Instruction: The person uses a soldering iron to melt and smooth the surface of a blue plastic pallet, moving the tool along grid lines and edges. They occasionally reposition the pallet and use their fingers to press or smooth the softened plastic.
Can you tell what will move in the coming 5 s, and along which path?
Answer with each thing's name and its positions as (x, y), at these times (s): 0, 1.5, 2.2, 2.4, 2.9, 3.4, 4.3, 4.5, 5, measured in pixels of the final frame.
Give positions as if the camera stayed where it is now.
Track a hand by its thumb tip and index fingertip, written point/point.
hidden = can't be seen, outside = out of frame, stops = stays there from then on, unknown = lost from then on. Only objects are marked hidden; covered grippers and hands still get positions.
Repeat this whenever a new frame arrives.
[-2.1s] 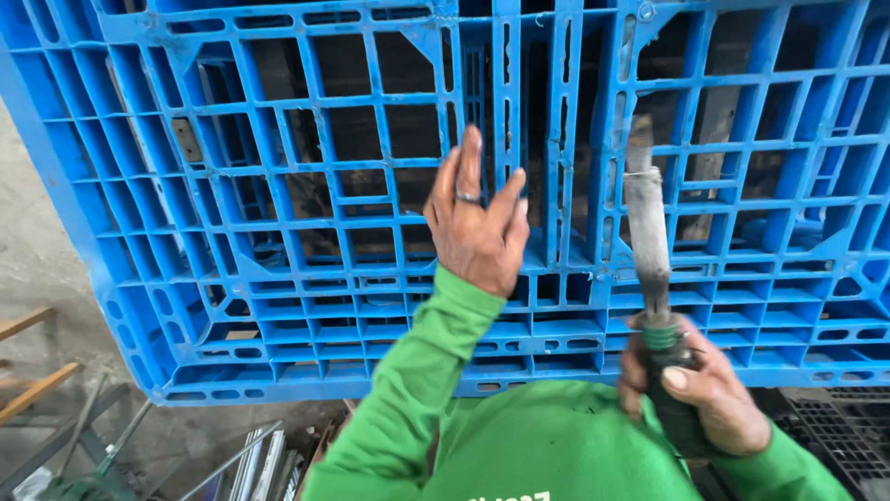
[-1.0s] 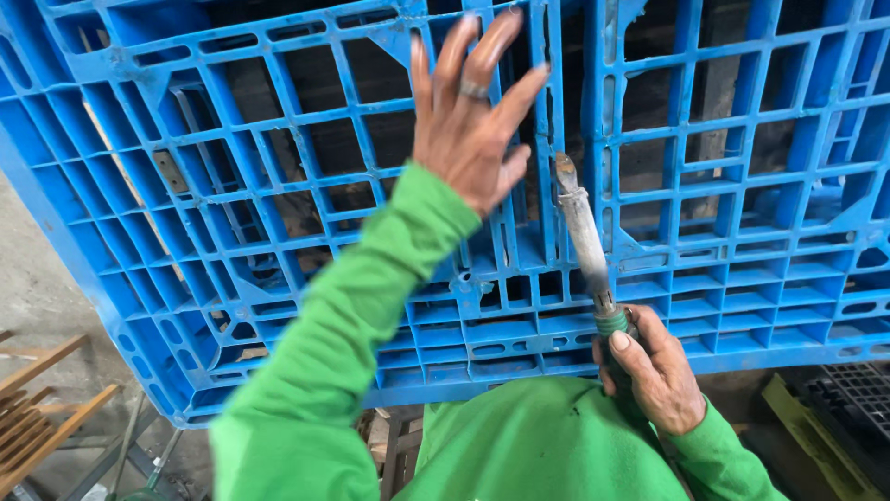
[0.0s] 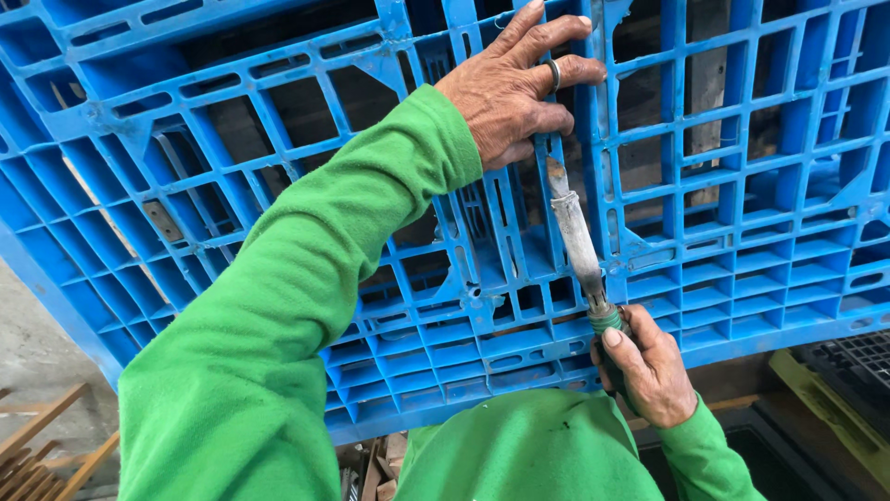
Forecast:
soldering iron with green handle: (592, 285) (578, 281) (576, 277) (574, 275) (642, 314) (638, 299) (603, 278) stops
left hand: (523, 152)/(557, 132) (514, 148)/(559, 123) (516, 143)/(558, 116) (514, 143)/(555, 115) (508, 149)/(563, 93) (523, 156)/(554, 82) stops
right hand: (610, 331)/(599, 325) (598, 327)/(584, 326) (596, 319)/(579, 319) (595, 319)/(577, 318) (606, 405)/(619, 358) (627, 396)/(664, 324) (627, 377)/(642, 306) (621, 371)/(638, 304) (624, 367)/(643, 304)

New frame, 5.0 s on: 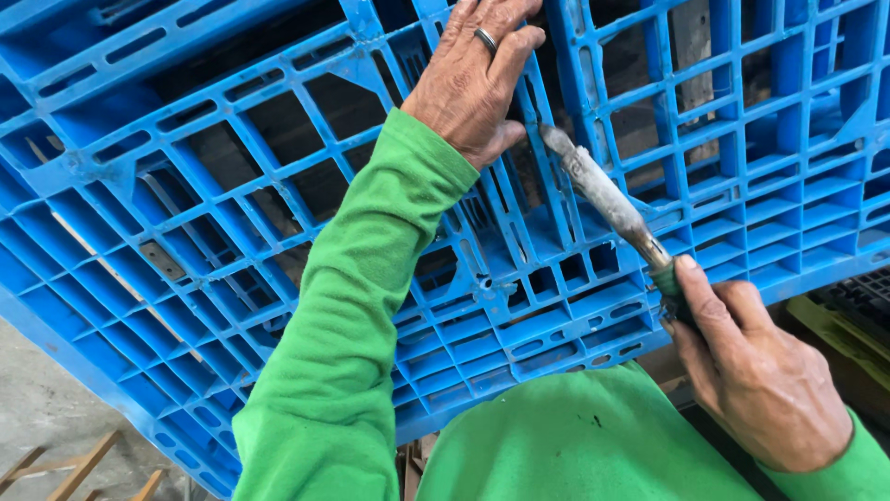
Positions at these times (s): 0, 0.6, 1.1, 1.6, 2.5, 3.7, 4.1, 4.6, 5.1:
soldering iron with green handle: (640, 237) (643, 224) (645, 221) (643, 234) (659, 217) (680, 150) (776, 138) (789, 124) (763, 117)
left hand: (522, 129)/(538, 35) (523, 125)/(539, 29) (516, 118)/(533, 25) (517, 124)/(541, 21) (518, 122)/(542, 16) (506, 114)/(544, 99) (545, 91)/(606, 25) unknown
right hand: (676, 334)/(686, 263) (679, 323)/(685, 247) (691, 329)/(690, 239) (695, 338)/(694, 254) (678, 316)/(702, 249) (605, 253)/(613, 199) (672, 236)/(701, 186) (706, 219)/(719, 167) (695, 227)/(707, 170)

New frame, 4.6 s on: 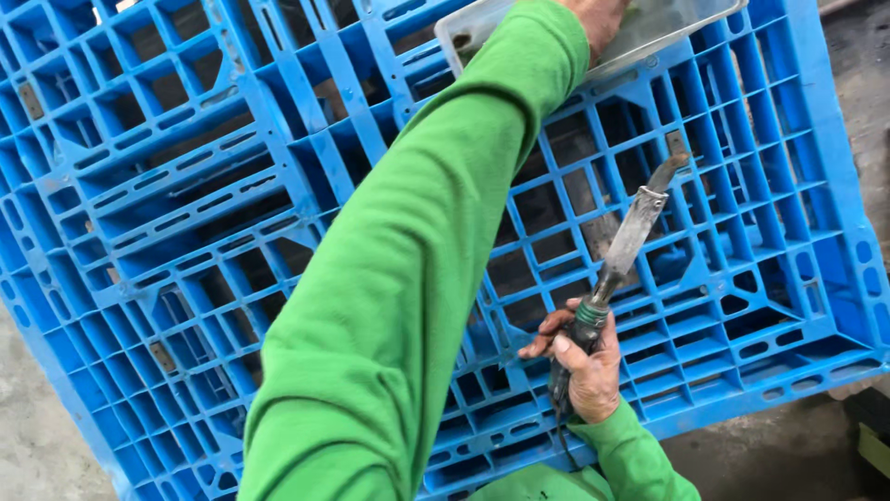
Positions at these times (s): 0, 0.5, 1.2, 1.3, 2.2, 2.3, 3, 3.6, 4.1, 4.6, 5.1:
soldering iron with green handle: (612, 276) (594, 268) (577, 263) (577, 262) (565, 274) (561, 270) (552, 269) (552, 265) (570, 268) (560, 282) (549, 287)
small grey rag: hidden hidden (442, 281) (433, 252) (468, 242) (477, 260) (444, 245) (470, 171) (519, 13) stops
right hand: (558, 339)/(572, 300) (549, 344)/(561, 301) (533, 333)/(549, 292) (533, 333)/(548, 293) (527, 340)/(539, 298) (526, 337)/(538, 295) (524, 345)/(531, 301) (523, 340)/(531, 299) (536, 339)/(550, 296) (524, 351)/(537, 309) (517, 356)/(527, 316)

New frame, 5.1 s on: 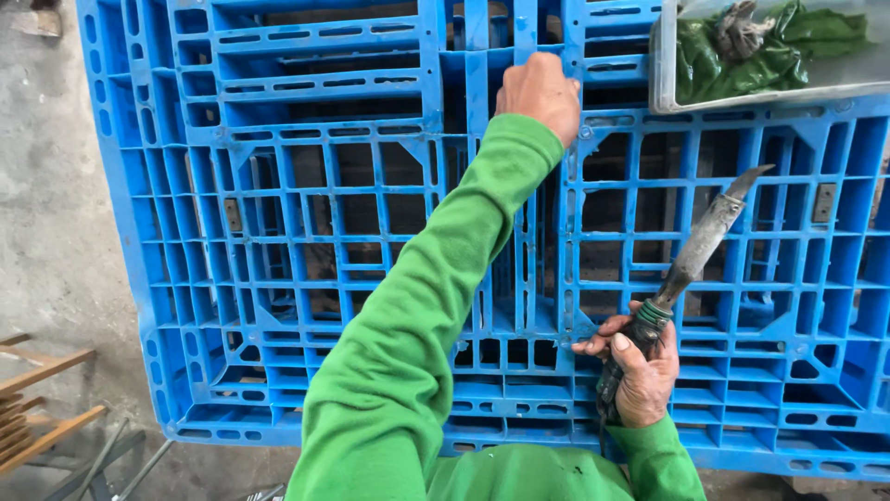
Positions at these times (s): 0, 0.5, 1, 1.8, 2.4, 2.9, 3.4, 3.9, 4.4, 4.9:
soldering iron with green handle: (676, 283) (684, 273) (685, 272) (718, 269) (734, 247) (736, 243) (742, 236) (718, 307) (679, 340) (666, 356)
left hand: (574, 80)/(563, 90) (603, 55)/(597, 57) (598, 56)/(574, 47) (507, 184)/(489, 138) (514, 161)/(503, 118) (521, 160)/(509, 119) (529, 158)/(521, 116) (426, 318)/(424, 293) (484, 421)/(489, 411) (504, 421)/(514, 405)
right hand: (617, 337)/(635, 303) (629, 334)/(641, 297) (641, 336)/(651, 295) (649, 321)/(673, 290) (654, 284)/(687, 271) (655, 279)/(689, 265) (669, 279)/(695, 259) (666, 368)/(676, 334) (651, 406)/(659, 375) (637, 416)/(644, 386)

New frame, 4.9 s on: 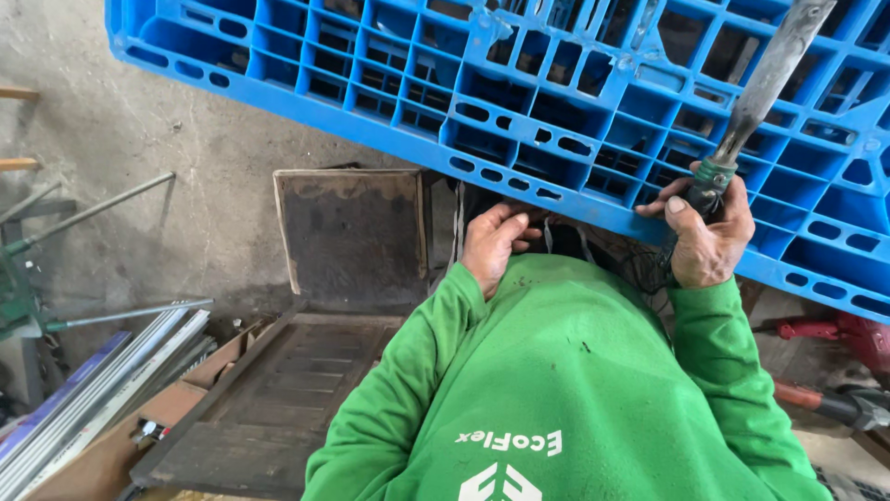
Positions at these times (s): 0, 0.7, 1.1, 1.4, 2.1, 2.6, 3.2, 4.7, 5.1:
soldering iron with green handle: (737, 132) (717, 144) (716, 168) (651, 195) (708, 165) (715, 68) (768, 124) (707, 145) (702, 122)
blue plastic pallet: (556, 84) (556, 84) (558, 37) (544, 35) (571, 25) outside stops
left hand: (523, 218)/(533, 212) (336, 143)/(347, 146) (311, 81)/(336, 79) (318, 74)/(360, 97) (375, 88)/(407, 114) (490, 15)/outside outside outside outside
right hand: (677, 202)/(694, 174) (677, 184)/(689, 159) (649, 209)/(672, 189) (594, 230)/(614, 212) (652, 188)/(675, 171) (619, 117)/(657, 95) (656, 147)/(706, 134) (729, 83)/(706, 92) (743, 70)/(725, 81)

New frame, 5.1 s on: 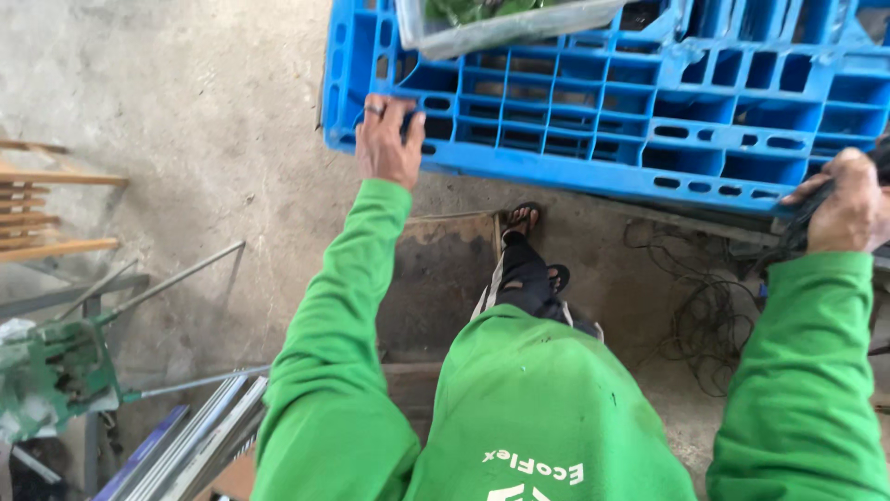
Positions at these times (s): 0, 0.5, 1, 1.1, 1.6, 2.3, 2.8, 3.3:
soldering iron with green handle: (807, 216) (855, 265) (834, 240) (839, 236) (795, 219) (826, 206) (817, 224) (846, 210)
blue plastic pallet: (626, 97) (626, 97) (626, 97) (626, 97) (610, 122) (641, 116) (638, 120) (631, 122)
left hand: (421, 118)/(413, 109) (426, 88)/(419, 80) (421, 85)/(415, 71) (404, 114)/(392, 100) (492, 192)/(518, 178) (525, 154)/(553, 144) (489, 218)/(510, 206) (444, 191)/(463, 179)
right hand: (844, 170)/(825, 180) outside/(880, 228) (889, 209)/(871, 216) (876, 197)/(858, 205) (822, 172)/(804, 180) (823, 141)/(812, 154) (823, 182)/(821, 174) (845, 165)/(828, 177)

